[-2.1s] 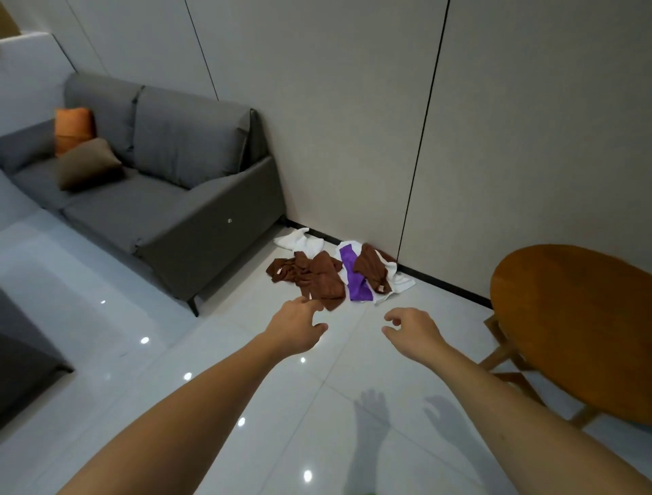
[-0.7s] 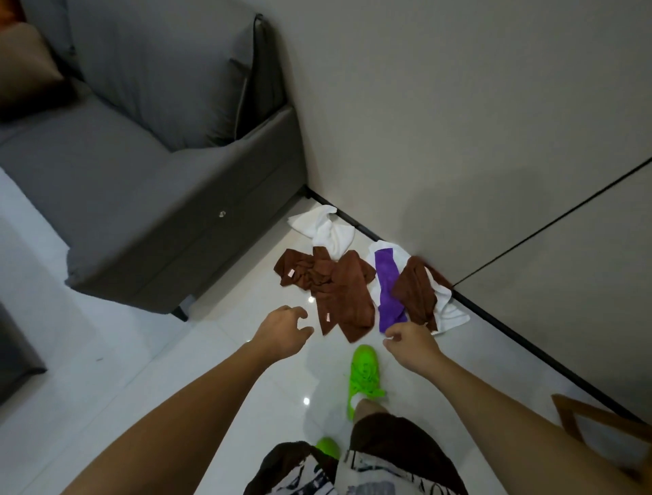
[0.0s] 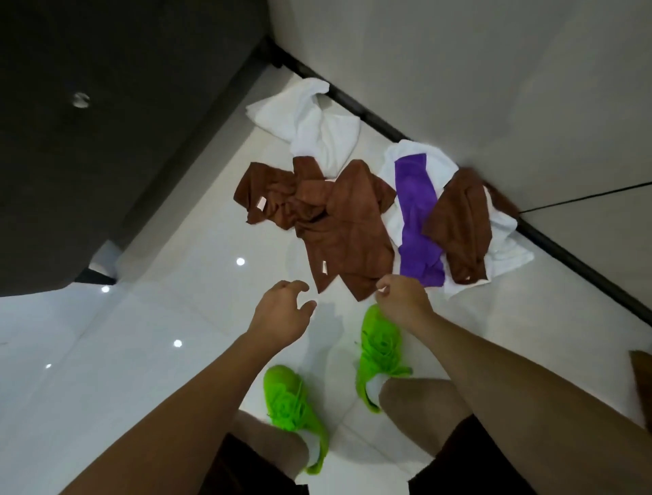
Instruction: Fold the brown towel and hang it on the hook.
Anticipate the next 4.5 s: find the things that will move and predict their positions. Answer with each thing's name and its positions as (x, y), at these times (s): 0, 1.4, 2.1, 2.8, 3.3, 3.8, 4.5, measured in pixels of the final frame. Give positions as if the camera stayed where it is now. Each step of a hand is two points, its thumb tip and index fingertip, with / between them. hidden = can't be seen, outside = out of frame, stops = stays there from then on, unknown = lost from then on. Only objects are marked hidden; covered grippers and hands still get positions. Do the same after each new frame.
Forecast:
brown towel: (348, 233) (356, 249) hidden hidden hidden hidden hidden
left hand: (313, 301)/(306, 286) (362, 287)/(353, 273) unknown
right hand: (375, 294)/(373, 290) (368, 257)/(366, 260) unknown

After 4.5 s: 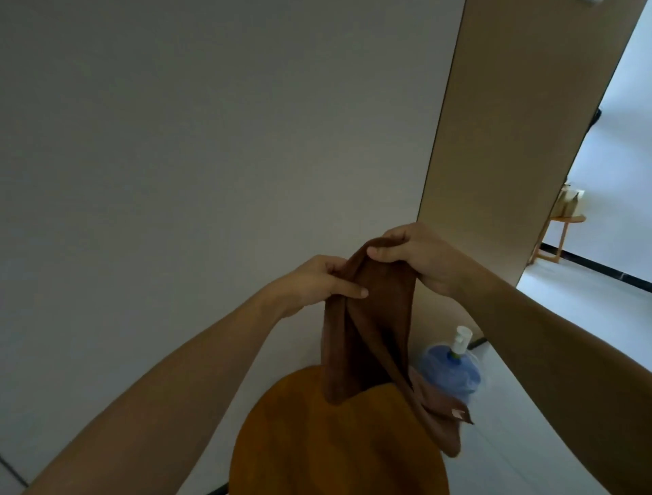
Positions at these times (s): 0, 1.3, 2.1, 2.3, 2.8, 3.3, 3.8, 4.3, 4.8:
brown towel: (375, 327) (354, 317) (359, 335) (378, 410) (398, 464) (349, 272) (374, 389) (389, 494) (350, 461)
left hand: (365, 294)/(369, 279) (256, 251)/(246, 237) (275, 349)/(288, 329) (309, 451)/(310, 437) (313, 464)/(315, 450) (261, 197)/(269, 190) (290, 394)/(292, 392) outside (276, 436)/(275, 435)
right hand: (367, 253)/(368, 255) (396, 209)/(392, 201) (410, 287)/(405, 285) (432, 380)/(440, 378) (427, 390)/(429, 391) (413, 196)/(408, 192) (426, 346)/(430, 346) (442, 440)/(444, 435) (388, 403)/(392, 404)

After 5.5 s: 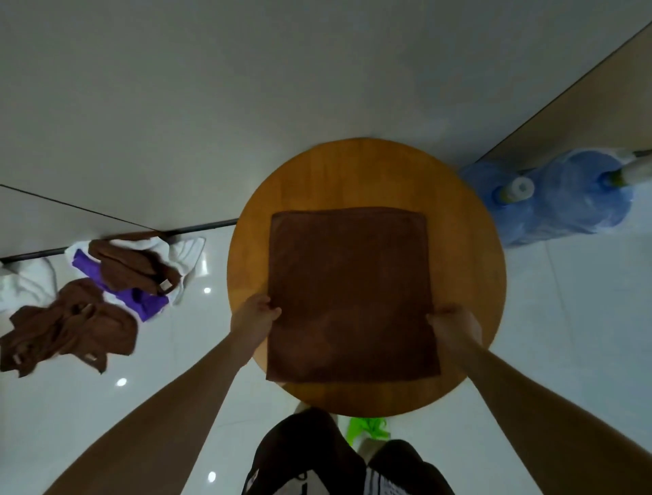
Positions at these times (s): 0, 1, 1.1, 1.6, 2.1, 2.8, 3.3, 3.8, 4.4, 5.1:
brown towel: (350, 296) (383, 334) (379, 348) outside outside hidden hidden hidden hidden hidden
left hand: (279, 305)/(271, 296) (330, 447)/(320, 447) (317, 458)/(305, 460) outside outside unknown
right hand: (431, 313)/(434, 320) (475, 378)/(472, 377) (466, 387)/(465, 386) outside outside unknown

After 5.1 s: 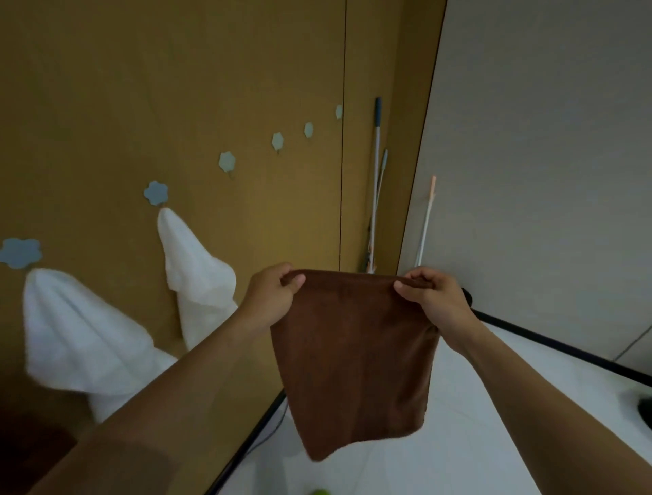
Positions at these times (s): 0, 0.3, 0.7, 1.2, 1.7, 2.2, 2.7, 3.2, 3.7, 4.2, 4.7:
brown towel: (354, 355) (342, 281) (295, 229) (267, 201) (270, 214) (270, 214) (269, 214) hidden hidden hidden hidden
left hand: (301, 276)/(301, 282) (293, 226)/(303, 224) (243, 220)/(263, 206) (208, 200)/(214, 172) (242, 206)/(230, 201) (253, 214)/(244, 214) (157, 300)/(145, 297) outside unknown
right hand: (394, 284)/(399, 286) (378, 229)/(381, 222) (322, 203)/(297, 198) (262, 171)/(236, 158) (261, 202)/(257, 201) (253, 206)/(249, 197) (189, 290)/(175, 283) outside unknown

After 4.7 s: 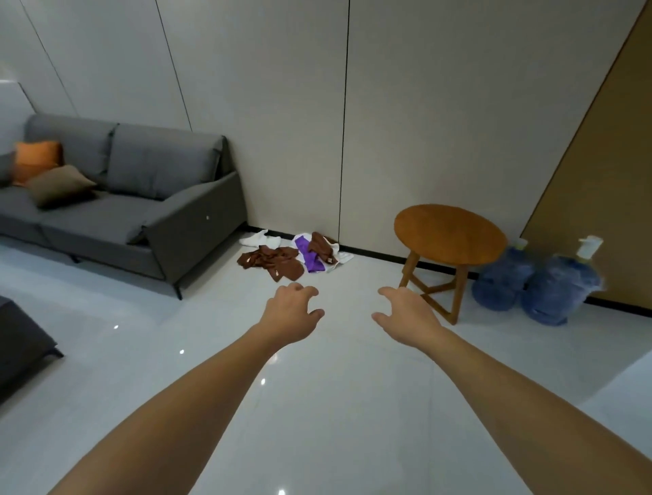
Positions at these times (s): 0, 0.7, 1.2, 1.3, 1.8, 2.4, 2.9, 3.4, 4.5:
brown towel: (322, 247) (322, 247) (322, 247) (322, 247) (322, 247) (322, 247) (322, 247) (318, 246) (306, 232)
left hand: (324, 309)/(316, 290) (305, 235)/(300, 227) (306, 216)/(301, 213) (305, 216)/(300, 213) (294, 202)/(290, 201) (289, 205)/(285, 207) (298, 210)/(296, 213) (293, 241)/(292, 243) (297, 213)/(295, 216)
right hand: (373, 311)/(381, 287) (341, 236)/(346, 228) (340, 218)/(342, 216) (338, 217)/(339, 215) (325, 205)/(327, 206) (321, 210)/(323, 213) (324, 217)/(325, 220) (315, 241)/(316, 243) (308, 213)/(305, 216)

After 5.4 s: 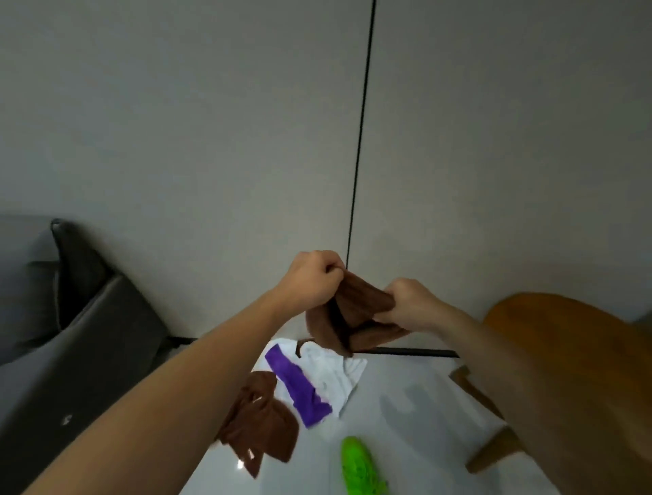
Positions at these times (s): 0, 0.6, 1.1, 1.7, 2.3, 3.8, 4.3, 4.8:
brown towel: (351, 314) (555, 483) outside outside outside outside outside (610, 416)
left hand: (334, 271)/(346, 277) outside outside outside outside outside outside/(633, 441) (573, 353)/(554, 358)
right hand: (373, 318)/(384, 315) outside outside outside outside outside outside outside

